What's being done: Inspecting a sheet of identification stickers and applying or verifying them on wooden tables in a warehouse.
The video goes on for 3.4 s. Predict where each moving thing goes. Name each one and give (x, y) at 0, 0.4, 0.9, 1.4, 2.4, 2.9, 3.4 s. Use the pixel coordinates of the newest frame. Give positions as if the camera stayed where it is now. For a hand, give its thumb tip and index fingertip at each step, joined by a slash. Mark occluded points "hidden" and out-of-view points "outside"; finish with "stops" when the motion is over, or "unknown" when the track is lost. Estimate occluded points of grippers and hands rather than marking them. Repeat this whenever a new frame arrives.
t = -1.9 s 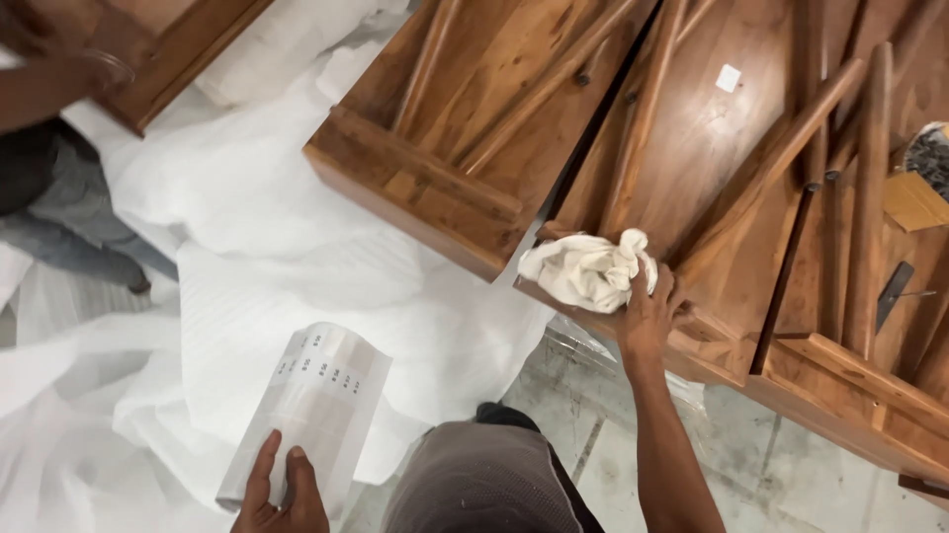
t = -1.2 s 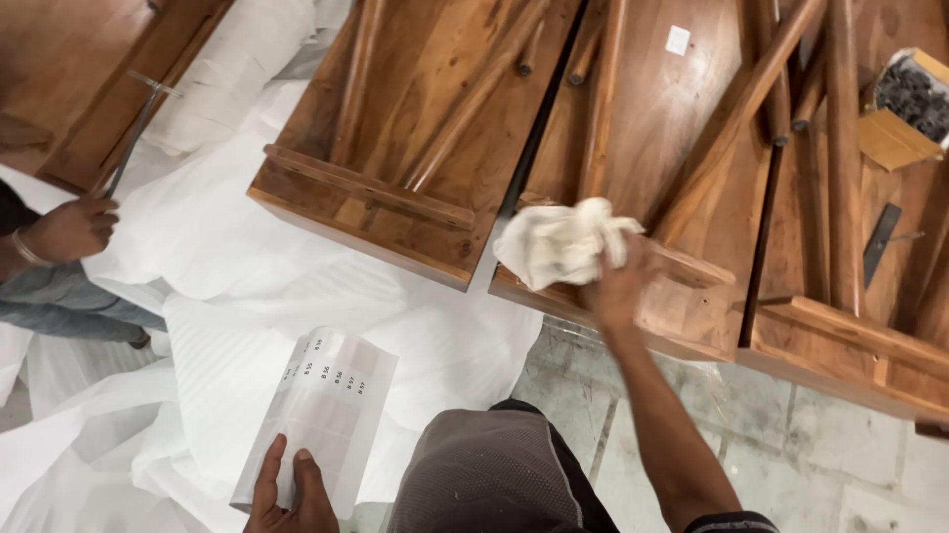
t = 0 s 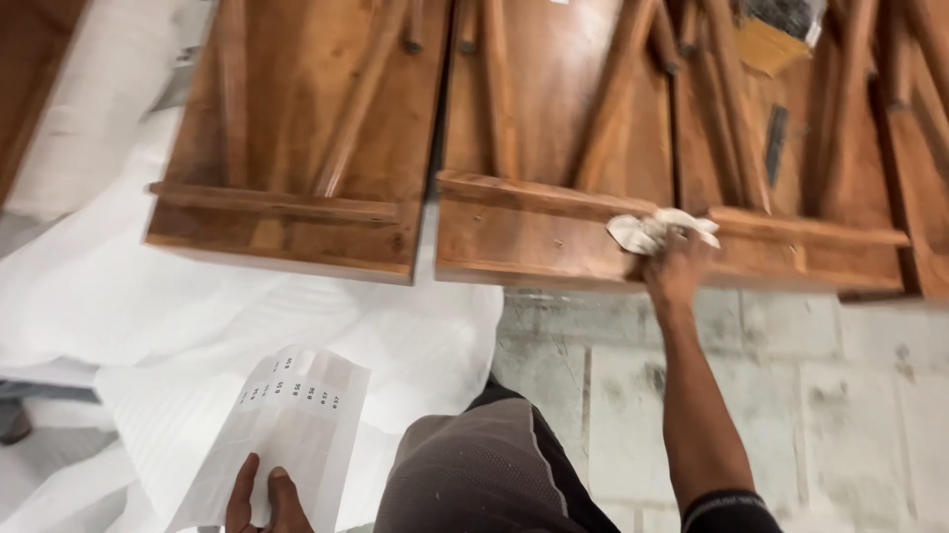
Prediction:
white sticker sheets: (282, 437) (302, 435) (289, 466) (347, 431) (363, 422) (368, 434) (369, 416)
cream cloth rag: (658, 231) (562, 369) (552, 326) (443, 307) (422, 298) (596, 183) (598, 205)
left hand: (279, 471)/(256, 459) (281, 471)/(260, 456) (280, 493)/(260, 479) (339, 470)/(317, 460) (371, 455)/(349, 446) (376, 461)/(353, 454) (371, 442)/(347, 433)
right hand: (651, 257)/(662, 232) (629, 339)/(612, 336) (594, 316)/(602, 295) (472, 318)/(456, 312) (435, 267)/(414, 262) (564, 201)/(554, 179) (586, 263)/(604, 225)

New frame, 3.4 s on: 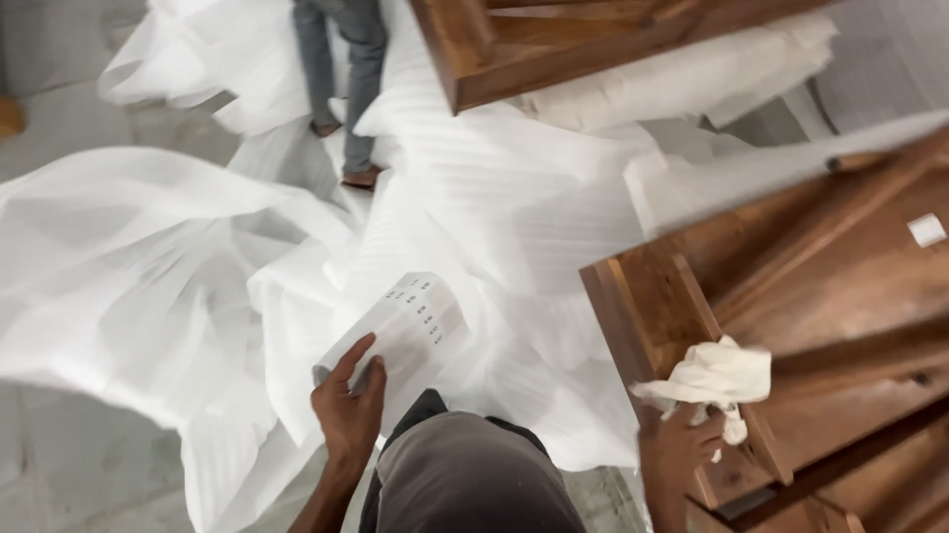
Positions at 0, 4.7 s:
white sticker sheets: (394, 343) (554, 486)
left hand: (379, 362)/(371, 339) (500, 449)/(526, 435)
right hand: (652, 408)/(699, 397) outside

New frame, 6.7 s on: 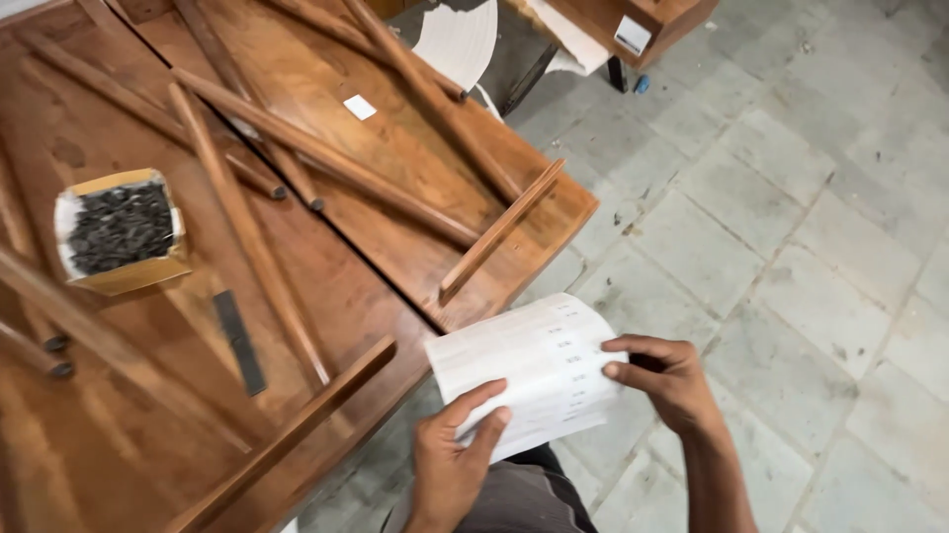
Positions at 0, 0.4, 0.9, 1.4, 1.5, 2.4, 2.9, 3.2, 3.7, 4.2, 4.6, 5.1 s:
white sticker sheets: (526, 373) (518, 344) (518, 335) (527, 348) (527, 348) (428, 379) (442, 382) (435, 370) (448, 361) (507, 326) (511, 331) (463, 364)
small white number sticker: (614, 352) (590, 302) (574, 283) (568, 289) (567, 289) (542, 256) (519, 255) (521, 254) (519, 263) stops
small white number sticker: hidden hidden hidden hidden hidden (420, 300) (431, 306) (439, 297) (451, 286) (560, 278) (564, 279) (540, 249)
left hand: (508, 412)/(504, 385) (512, 386)/(501, 366) (535, 388)/(519, 368) (536, 390)/(518, 370) (535, 389)/(516, 369) (460, 426)/(430, 419) (464, 430)/(433, 423) (467, 422)/(436, 413) (474, 411)/(448, 400) (526, 390)/(515, 375) (535, 391)/(533, 374) (493, 406)/(476, 393)
right hand: (610, 369)/(607, 347) (594, 334)/(584, 308) (587, 305)/(575, 285) (582, 300)/(576, 285) (581, 299)/(576, 286) (549, 253)/(546, 241) (519, 254)/(529, 235) (544, 264)/(522, 254) (548, 273)/(515, 257) (575, 268)/(550, 246) (571, 279)/(553, 261) (552, 252)/(548, 246)

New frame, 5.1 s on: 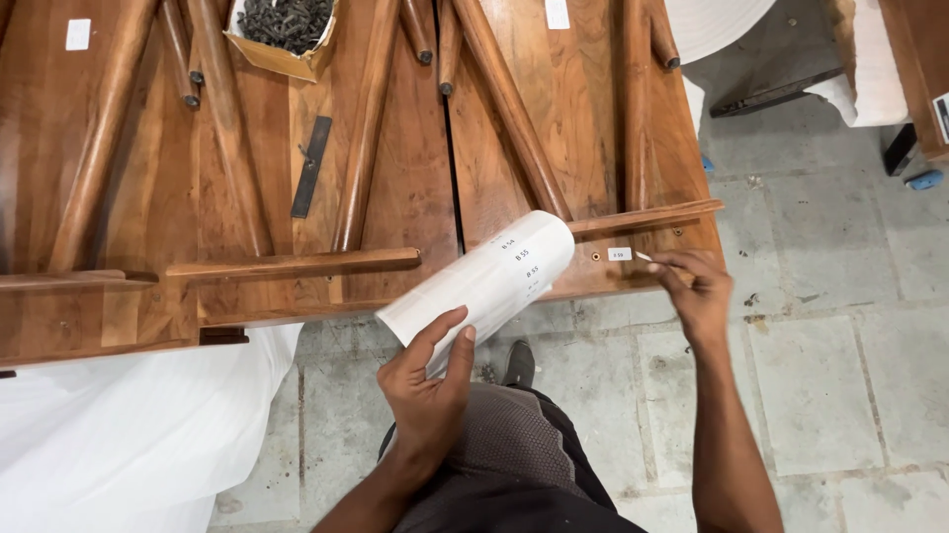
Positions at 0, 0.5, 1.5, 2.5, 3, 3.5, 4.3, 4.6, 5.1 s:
white sticker sheets: (477, 284) (485, 289) (492, 283) (486, 279) (521, 292) (532, 257) (491, 255) (379, 260) (319, 226)
small white number sticker: (644, 256) (622, 225) hidden hidden hidden hidden (740, 189) (740, 189) hidden
small white number sticker: hidden hidden hidden hidden hidden hidden hidden (127, 44) (448, 123)
left hand: (472, 335)/(468, 314) (469, 338)/(461, 314) (476, 330)/(468, 306) (472, 324)/(464, 299) (490, 331)/(480, 296) (504, 353)/(495, 300) (470, 317)/(463, 286) (394, 313)/(376, 293) (338, 284)/(310, 269)
right hand: (651, 268)/(653, 259) (630, 227)/(663, 220) (619, 225)/(639, 205) (619, 228)/(641, 210) (672, 223)/(678, 208) (614, 263)/(613, 211) (592, 247)/(591, 228) (566, 218)/(567, 209) (574, 221)/(576, 217)

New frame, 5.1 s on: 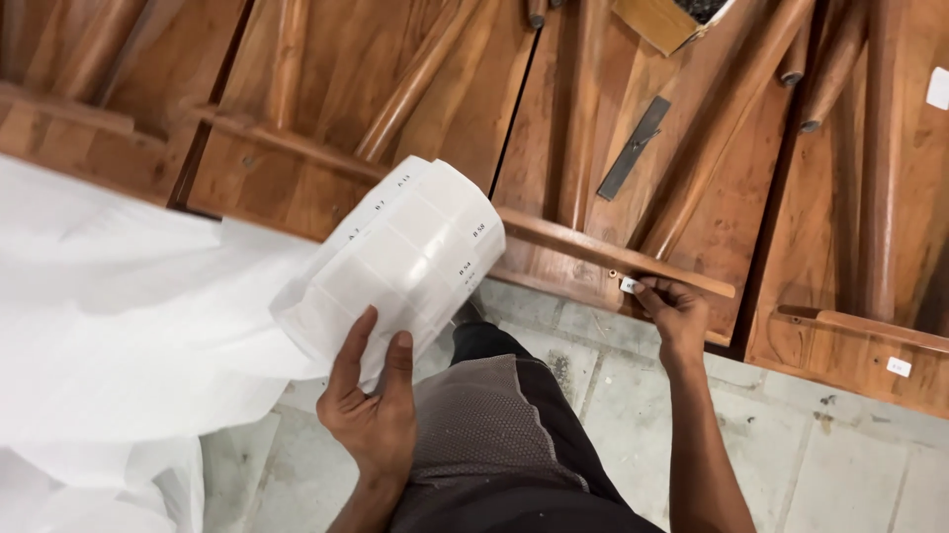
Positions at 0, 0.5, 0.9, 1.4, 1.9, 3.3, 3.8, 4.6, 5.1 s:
white sticker sheets: (393, 266) (396, 233) (399, 229) (419, 232) (442, 238) (499, 249) (515, 272) (513, 280) (483, 256)
small white number sticker: (630, 284) (626, 232) (655, 229) (667, 276) stops
small white number sticker: (479, 230) (480, 203) (485, 201) (510, 220) (539, 246) (588, 271) (601, 304) (593, 301) (640, 268)
left hand: (402, 337)/(373, 311) (394, 309)/(371, 280) (393, 296)/(372, 265) (408, 295)/(393, 262) (423, 310)/(413, 274) (455, 306)/(452, 269) (476, 320)/(478, 280) (481, 318)/(482, 279) (460, 304)/(454, 263)
right hand: (639, 285)/(641, 281) (654, 262)/(657, 259) (677, 248)/(681, 245) (683, 272)/(689, 254) (678, 315)/(683, 262) (640, 282)/(623, 260) (608, 309)/(614, 273) (597, 310)/(600, 290) (645, 274)/(652, 269)

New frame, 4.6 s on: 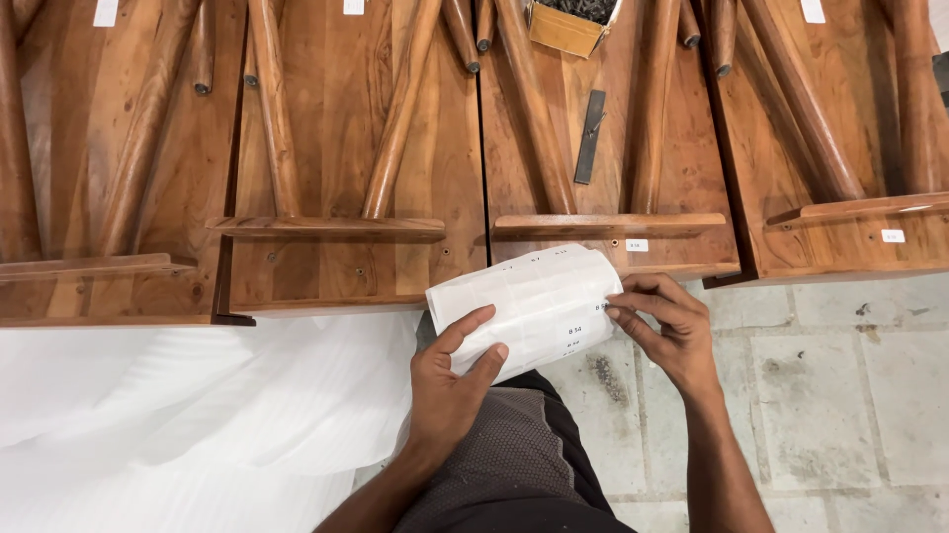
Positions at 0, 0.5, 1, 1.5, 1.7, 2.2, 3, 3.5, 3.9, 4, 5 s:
white sticker sheets: (525, 308) (491, 291) (497, 297) (494, 301) (495, 297) (501, 298) (499, 295) (516, 311) (520, 320) (522, 315) (528, 331)
small white number sticker: (602, 306) (643, 271) (647, 258) hidden hidden hidden hidden hidden (677, 258) stops
left hand: (503, 349)/(495, 313) (480, 341)/(466, 305) (481, 345)/(467, 311) (481, 350)/(466, 316) (482, 349)/(467, 315) (486, 345)/(471, 312) (480, 344)/(466, 311) (478, 346)/(466, 311) (457, 334)/(442, 300) (473, 345)/(448, 298) (485, 360)/(485, 329)
right hand: (611, 318)/(609, 298) (652, 277)/(657, 270) (657, 256)/(681, 258) (636, 258)/(696, 236) (639, 255)/(673, 235) (633, 262)/(673, 242) (640, 256)/(685, 241) (675, 267)/(704, 234) (611, 322)/(615, 271) (610, 310)/(610, 278) (597, 365)/(596, 338)

